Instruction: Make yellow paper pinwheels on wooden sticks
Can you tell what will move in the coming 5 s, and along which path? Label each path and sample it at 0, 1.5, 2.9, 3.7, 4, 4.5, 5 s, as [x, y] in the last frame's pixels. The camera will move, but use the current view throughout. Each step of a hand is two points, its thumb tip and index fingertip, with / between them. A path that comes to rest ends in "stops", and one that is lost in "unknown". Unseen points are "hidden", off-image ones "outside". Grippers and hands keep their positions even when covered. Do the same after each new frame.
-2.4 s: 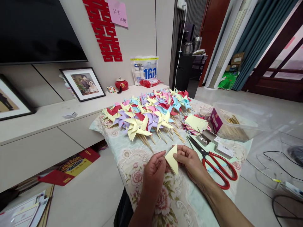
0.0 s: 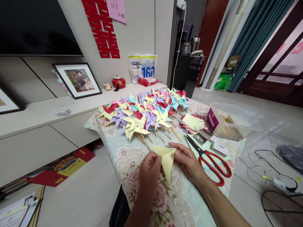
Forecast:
yellow pinwheel paper: [166, 158] [165, 159] [172, 157] [163, 158] [165, 161] [168, 163] [172, 156]
left hand: [164, 156]/[161, 160] [162, 156]/[159, 152] [167, 158]/[162, 150] [163, 157]/[156, 149] [165, 158]/[159, 150] [170, 162]/[164, 153] [153, 153]/[161, 152]
right hand: [173, 151]/[169, 145] [173, 160]/[167, 148] [170, 158]/[170, 142] [168, 161]/[166, 145] [176, 154]/[169, 144] [170, 162]/[167, 145] [174, 152]/[173, 142]

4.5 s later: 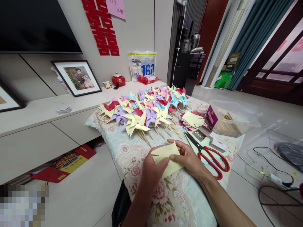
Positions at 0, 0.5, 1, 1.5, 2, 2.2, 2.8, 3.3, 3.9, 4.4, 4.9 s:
yellow pinwheel paper: [168, 158] [172, 151] [176, 144] [175, 141] [171, 143] [168, 145] [170, 147] [164, 146] [167, 145] [174, 150] [170, 150]
left hand: [170, 157]/[165, 148] [154, 148]/[161, 148] [152, 144]/[163, 143] [177, 143]/[174, 136] [172, 143]/[170, 137] [169, 144]/[167, 139] [174, 146]/[169, 141] [167, 144]/[163, 140] [170, 144]/[167, 138] [164, 141]/[169, 142] [171, 149]/[168, 143]
right hand: [170, 157]/[167, 141] [174, 148]/[173, 138] [179, 142]/[179, 135] [180, 141]/[180, 134] [176, 147]/[175, 133] [179, 143]/[178, 133] [178, 143]/[179, 134] [184, 139]/[181, 135] [174, 150]/[174, 134] [181, 141]/[187, 128] [180, 143]/[183, 131]

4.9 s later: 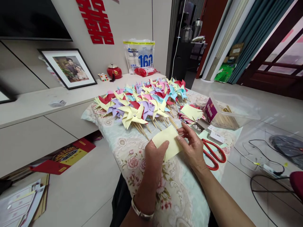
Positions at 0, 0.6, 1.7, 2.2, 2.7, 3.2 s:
yellow pinwheel paper: [167, 143] [157, 138] [162, 137] stops
left hand: [168, 141]/[165, 136] [159, 137]/[156, 133] [163, 140]/[162, 136] [164, 142]/[165, 137] [165, 142]/[165, 136] [168, 143]/[165, 137]
right hand: [178, 136]/[181, 123] [169, 150]/[163, 149] [171, 144]/[170, 149] [172, 143]/[172, 149] stops

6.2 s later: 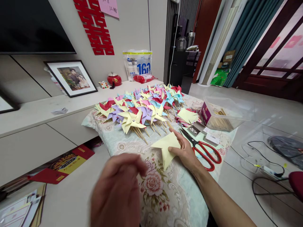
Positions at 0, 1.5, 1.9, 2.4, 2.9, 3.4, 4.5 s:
yellow pinwheel paper: [167, 148] [156, 141] [158, 141] [160, 142] [160, 142] [160, 142] [163, 152]
left hand: [120, 184]/[123, 172] [160, 143]/[157, 147] [161, 144]/[161, 147] [164, 147]/[162, 149] [165, 147]/[164, 149] [165, 148]/[164, 151] [160, 155]/[160, 155]
right hand: [169, 148]/[169, 129] [167, 156]/[162, 155] [165, 151]/[164, 154] [168, 148]/[168, 153] [168, 149]/[169, 153] [167, 149]/[169, 153] [172, 142]/[170, 130]

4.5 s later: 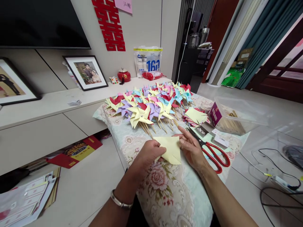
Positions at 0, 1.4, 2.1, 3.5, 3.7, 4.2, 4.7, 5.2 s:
yellow pinwheel paper: [170, 149] [173, 154] [174, 145] [164, 140] [164, 140] [165, 141] [165, 143] [165, 144]
left hand: [167, 151]/[166, 152] [167, 154]/[166, 151] [174, 146]/[174, 147] [164, 141]/[162, 146] [166, 142]/[164, 147] [167, 145]/[165, 152] [169, 145]/[167, 151] [169, 146]/[168, 151]
right hand: [180, 139]/[178, 128] [173, 154]/[169, 133] [176, 147]/[176, 129] [169, 153]/[167, 154] [169, 152]/[169, 154] [173, 147]/[172, 152] stops

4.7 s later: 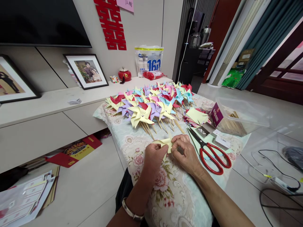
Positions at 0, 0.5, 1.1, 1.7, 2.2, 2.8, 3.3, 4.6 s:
yellow pinwheel paper: [166, 144] [166, 145] [167, 144] [169, 156] [170, 155] [171, 157] [173, 152] [163, 141]
left hand: [170, 146]/[168, 151] [170, 147]/[169, 152] [169, 147]/[167, 152] [164, 156]/[162, 155] [165, 155]/[162, 154] [167, 158]/[163, 156] [173, 146]/[169, 149] [166, 140]/[164, 143]
right hand: [173, 147]/[174, 153] [173, 148]/[174, 153] [174, 146]/[174, 148] [172, 153]/[170, 131] [172, 151]/[171, 130] [172, 157]/[168, 133] [174, 151]/[173, 129] [176, 149]/[172, 146]

